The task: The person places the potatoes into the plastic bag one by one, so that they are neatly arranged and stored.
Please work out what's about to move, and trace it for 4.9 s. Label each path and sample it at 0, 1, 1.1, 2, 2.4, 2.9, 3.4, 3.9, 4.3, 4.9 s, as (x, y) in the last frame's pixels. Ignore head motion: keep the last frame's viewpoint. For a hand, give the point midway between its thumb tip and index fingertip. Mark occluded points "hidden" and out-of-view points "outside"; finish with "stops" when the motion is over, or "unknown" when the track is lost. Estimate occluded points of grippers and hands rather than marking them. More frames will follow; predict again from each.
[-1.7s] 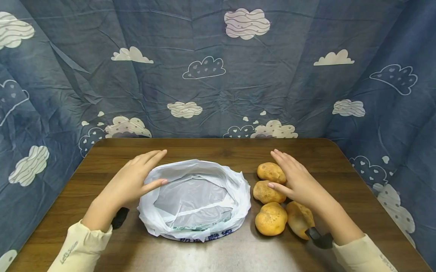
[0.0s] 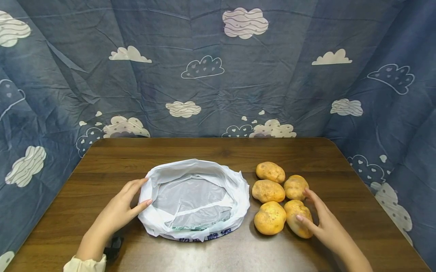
yellow potato: (298, 218) (299, 218) (299, 218) (302, 212) (298, 209) (289, 203) (274, 193) (257, 183) (239, 177) (208, 173)
right hand: (306, 201) (303, 212) (303, 212) (309, 207) (306, 206) (296, 201) (281, 191) (263, 182) (245, 175) (211, 171)

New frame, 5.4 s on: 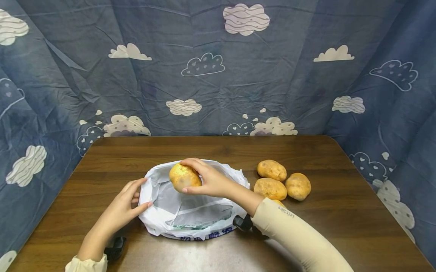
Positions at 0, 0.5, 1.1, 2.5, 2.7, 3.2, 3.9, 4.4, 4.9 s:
yellow potato: (185, 178) (173, 183) (170, 185) stops
right hand: (188, 176) (178, 180) (175, 181) (178, 178) (179, 176) (184, 172) (209, 168) (239, 170) (263, 179)

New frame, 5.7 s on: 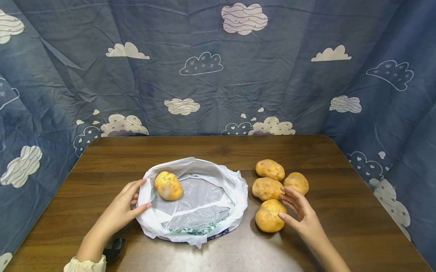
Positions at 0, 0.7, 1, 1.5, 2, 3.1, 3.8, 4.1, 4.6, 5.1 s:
yellow potato: (271, 216) (273, 217) (274, 218) (273, 218) (274, 219) (271, 212) (253, 198) (239, 192) (218, 185) (201, 182)
right hand: (287, 200) (284, 211) (283, 211) (282, 213) (283, 213) (282, 208) (263, 194) (249, 188) (227, 181) (210, 178)

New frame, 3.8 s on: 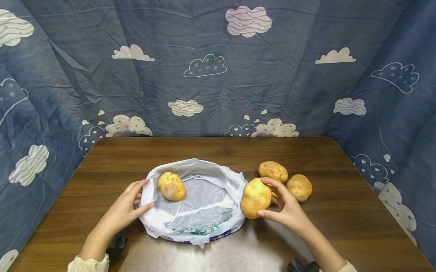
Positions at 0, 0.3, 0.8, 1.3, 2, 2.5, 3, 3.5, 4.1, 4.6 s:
yellow potato: (256, 199) (242, 193) (221, 186) (205, 183) (196, 181) stops
right hand: (266, 195) (252, 189) (230, 182) (213, 178) (201, 177) (201, 177) (201, 176) (202, 175) (204, 173) (220, 168)

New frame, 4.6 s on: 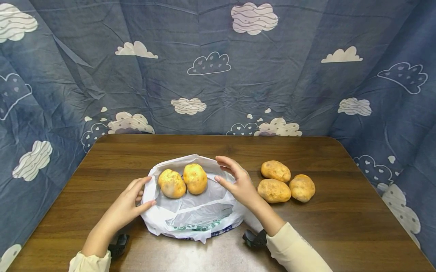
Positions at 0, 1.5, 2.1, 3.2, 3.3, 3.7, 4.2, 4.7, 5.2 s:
yellow potato: (302, 188) (302, 188) (302, 188) (302, 188) (302, 188) (304, 185) (306, 181) (303, 178) (288, 175)
right hand: (223, 168) (301, 174) (314, 178) (313, 182) (313, 183) (316, 181) (317, 178) (315, 177) (300, 174)

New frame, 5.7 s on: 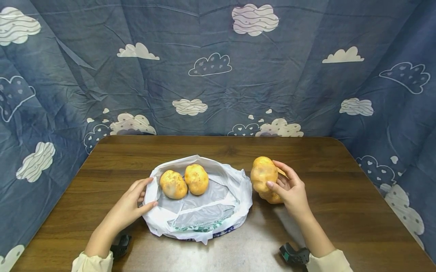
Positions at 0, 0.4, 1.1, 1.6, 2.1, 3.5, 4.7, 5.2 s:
yellow potato: (264, 175) (241, 175) (213, 177) (219, 177) stops
right hand: (276, 172) (254, 172) (224, 173) (227, 172) (226, 172) (235, 169) (265, 175) (283, 178)

